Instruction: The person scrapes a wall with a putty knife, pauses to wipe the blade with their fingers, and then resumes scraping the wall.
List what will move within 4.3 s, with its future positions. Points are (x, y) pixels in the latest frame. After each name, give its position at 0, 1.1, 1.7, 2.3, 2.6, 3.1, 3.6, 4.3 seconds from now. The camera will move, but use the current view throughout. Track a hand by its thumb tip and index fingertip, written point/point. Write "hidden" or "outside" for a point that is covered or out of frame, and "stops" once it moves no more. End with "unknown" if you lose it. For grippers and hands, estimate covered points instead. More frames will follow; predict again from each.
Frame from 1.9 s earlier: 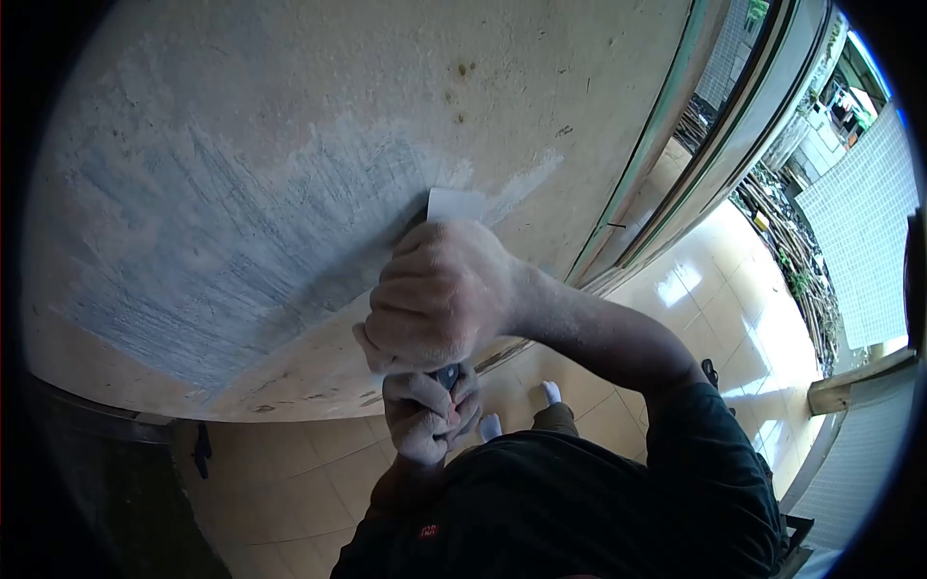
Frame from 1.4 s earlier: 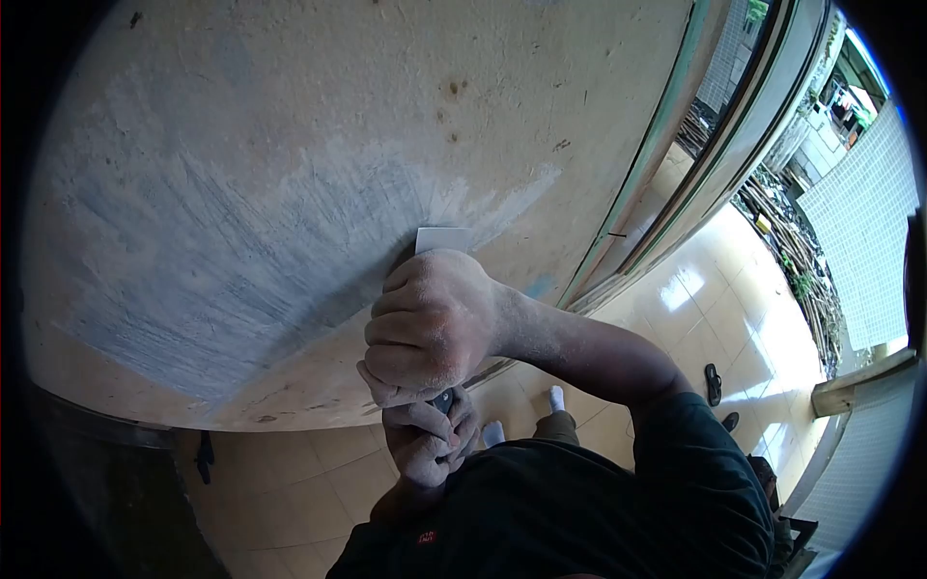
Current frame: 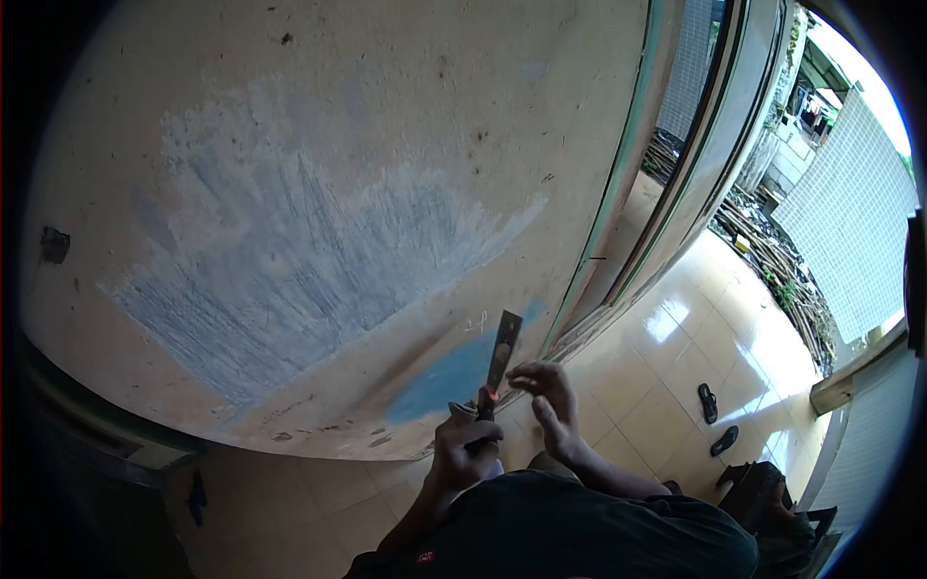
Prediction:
putty knife with black and red handle: (494, 379) (469, 373) (446, 360) (513, 241) (515, 239) (525, 235) (547, 226) (529, 338)
small folded piece of sandpaper: (462, 410) (431, 383) hidden hidden hidden hidden (455, 317) (493, 364)
left hand: (489, 439)/(497, 433) (448, 466)/(452, 458) (430, 414)/(427, 414) (457, 379)/(459, 377) (469, 387)/(477, 382) (481, 386)/(496, 370) (487, 369)/(500, 352) (524, 394)/(531, 389)
right hand: (535, 399)/(528, 368) (485, 379)/(449, 382) (444, 307)/(474, 301) (471, 260)/(501, 291) (504, 276)/(520, 295) (523, 273)/(529, 295) (537, 271)/(539, 284) (607, 350)/(607, 333)

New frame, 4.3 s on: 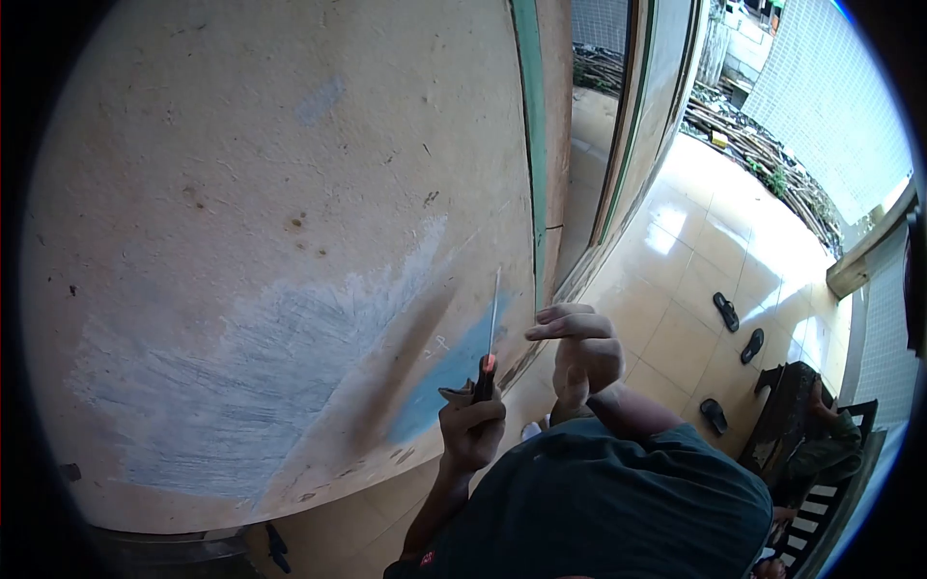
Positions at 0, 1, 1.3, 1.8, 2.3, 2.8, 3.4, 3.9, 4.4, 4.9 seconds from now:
putty knife with black and red handle: (490, 355) (689, 195) (637, 202) (537, 164) (525, 163) (506, 178) (520, 162) (593, 153) (579, 155) (561, 169)
small folded piece of sandpaper: (458, 394) (641, 271) (671, 250) (601, 168) (599, 126) (589, 150) (590, 138) (565, 175) hidden hidden
left hand: (500, 414)/(503, 411) (660, 279)/(656, 265) (669, 236)/(683, 226) (622, 156)/(623, 145) (608, 118)/(610, 109) (587, 137)/(598, 132) (596, 134)/(607, 120) (591, 145)/(587, 158) (575, 292)/(567, 285) (562, 406)/(563, 406)
right hand: (564, 374)/(560, 352) (685, 234)/(671, 231) (679, 222)/(642, 210) (630, 191)/(605, 164) (633, 168)/(617, 159) (614, 193)/(601, 183) (631, 178)/(614, 163) (623, 166)/(597, 144) (626, 166)/(603, 145) (607, 171)/(582, 154)

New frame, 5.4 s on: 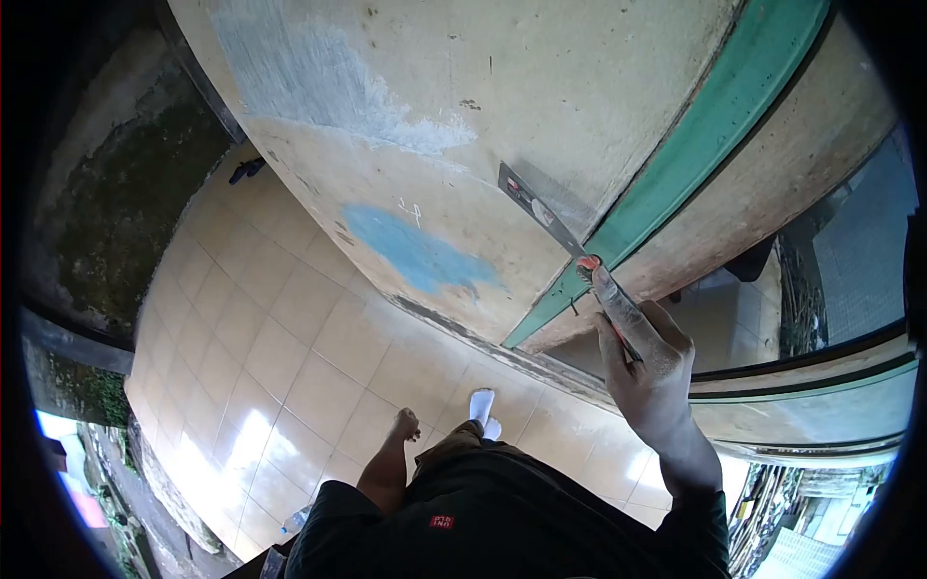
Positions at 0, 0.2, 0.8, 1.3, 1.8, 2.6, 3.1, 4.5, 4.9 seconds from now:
putty knife with black and red handle: (577, 253) (633, 297) (538, 242) (525, 264) (608, 310) (588, 262) (536, 234) (346, 267) (325, 208)
left hand: (414, 419)/(416, 418) (399, 430)/(400, 428) (368, 392)/(370, 389) (358, 356)/(359, 353) (351, 360)/(353, 357) (377, 388)/(379, 392) (378, 393)/(380, 396) (292, 286)/(330, 276) (283, 251)/(319, 203)
right hand: (607, 323)/(605, 273) (640, 358)/(648, 316) (566, 309)/(558, 263) (536, 318)/(546, 266) (604, 359)/(626, 312) (608, 328)/(611, 273) (574, 299)/(552, 241) (306, 280)/(323, 255) (302, 237)/(342, 209)

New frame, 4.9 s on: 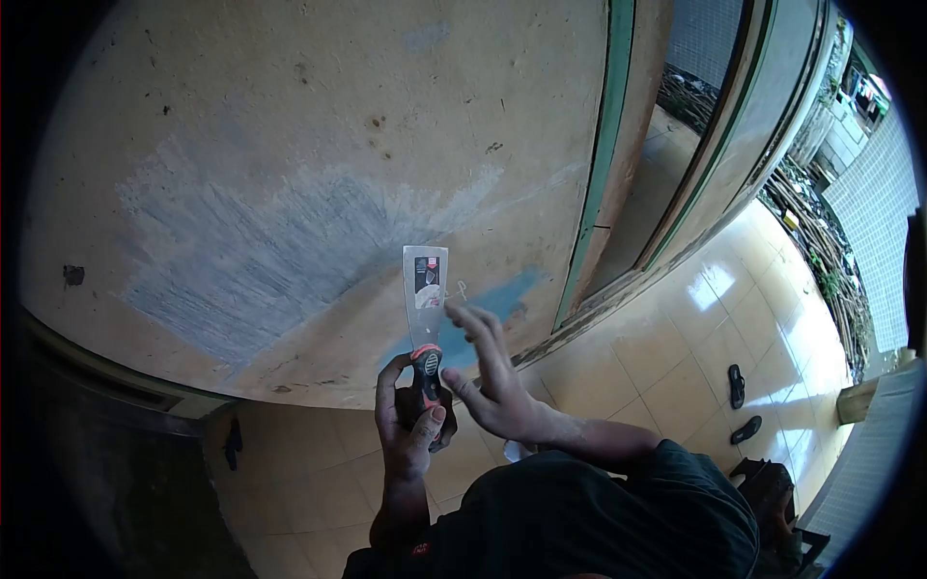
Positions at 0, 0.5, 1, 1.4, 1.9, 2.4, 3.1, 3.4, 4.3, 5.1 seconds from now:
putty knife with black and red handle: (426, 343) (438, 362) (432, 346) (427, 344) (413, 350) (433, 354) (426, 352) (437, 350) (418, 226) (429, 222)
left hand: (441, 405)/(409, 351) (450, 399)/(447, 373) (442, 384)/(442, 385) (405, 389)/(430, 389) (392, 384)/(406, 390) (424, 390)/(429, 395) (409, 382)/(418, 349) (426, 380)/(428, 341) (426, 385)/(426, 353) (418, 393)/(424, 391)
right hand: (445, 376)/(446, 324) (372, 349)/(386, 317) (353, 340)/(385, 306) (351, 334)/(394, 300) (342, 333)/(388, 300) (354, 348)/(399, 309) (350, 343)/(385, 299) (358, 345)/(400, 296) (361, 344)/(397, 304) (358, 337)/(399, 302)

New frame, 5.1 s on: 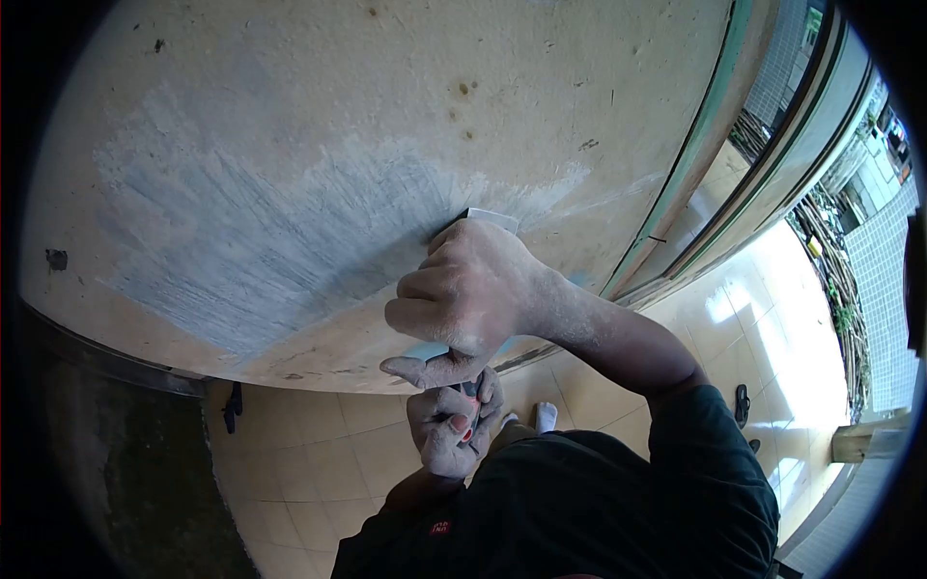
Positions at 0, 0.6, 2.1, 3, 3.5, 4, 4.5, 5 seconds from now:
putty knife with black and red handle: (491, 223) (448, 361) (452, 322) (613, 220) (604, 204) (597, 215) (601, 194) (593, 214)
small folded piece of sandpaper: hidden hidden (538, 430) hidden hidden hidden (687, 221) (674, 228)
left hand: (458, 417)/(463, 412) (464, 431)/(457, 427) (532, 434)/(550, 444) (681, 290)/(683, 283) (695, 262)/(696, 243) (683, 261)/(692, 240) (695, 247)/(700, 229) (687, 243)/(693, 224)
right hand: (396, 353)/(449, 316) (541, 390)/(514, 383) (521, 416)/(513, 400) (621, 334)/(608, 325) (631, 309)/(619, 311) (631, 312)/(618, 313) (638, 296)/(626, 298) (638, 307)/(623, 307)

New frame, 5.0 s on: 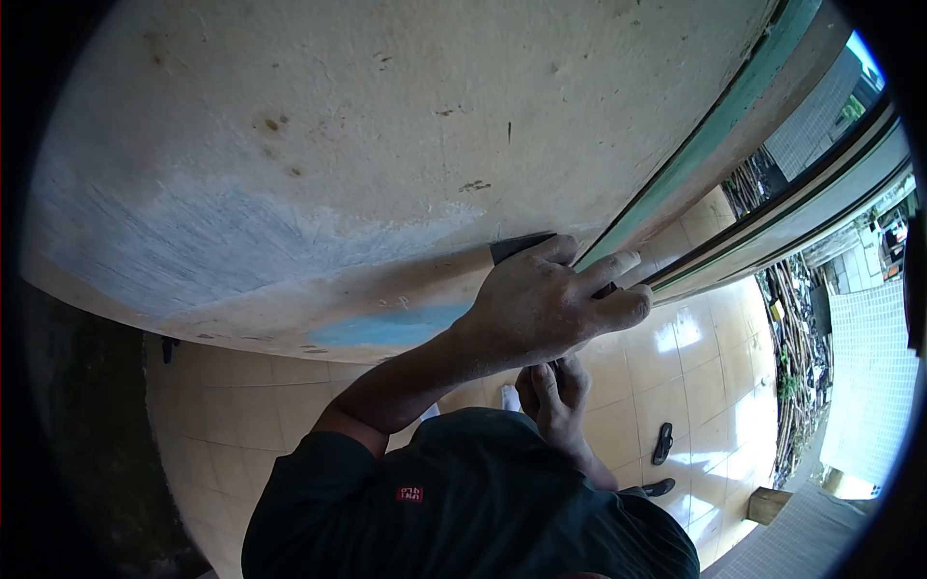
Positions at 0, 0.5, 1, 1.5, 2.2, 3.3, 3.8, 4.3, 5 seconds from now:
putty knife with black and red handle: (514, 248) (510, 248) (519, 233) (506, 248) (501, 242) (499, 248) (490, 251) (498, 232) (498, 230)
small folded piece of sandpaper: (604, 291) (590, 305) (609, 296) (589, 303) (588, 306) (583, 313) (572, 310) (590, 310) (596, 295)
left hand: (615, 311)/(627, 295) (596, 323)/(602, 318) (612, 320)/(609, 315) (599, 328)/(599, 319) (604, 339)/(604, 333) (594, 341)/(604, 331) (594, 334)/(588, 325) (609, 337)/(610, 329) (602, 323)/(605, 322)
right hand: (539, 361)/(526, 354) (534, 366)/(516, 355) (538, 358)/(520, 345) (527, 368)/(514, 357) (522, 372)/(510, 359) (524, 369)/(513, 365) (516, 367)/(505, 361) (523, 364)/(511, 354) (531, 354)/(521, 341)

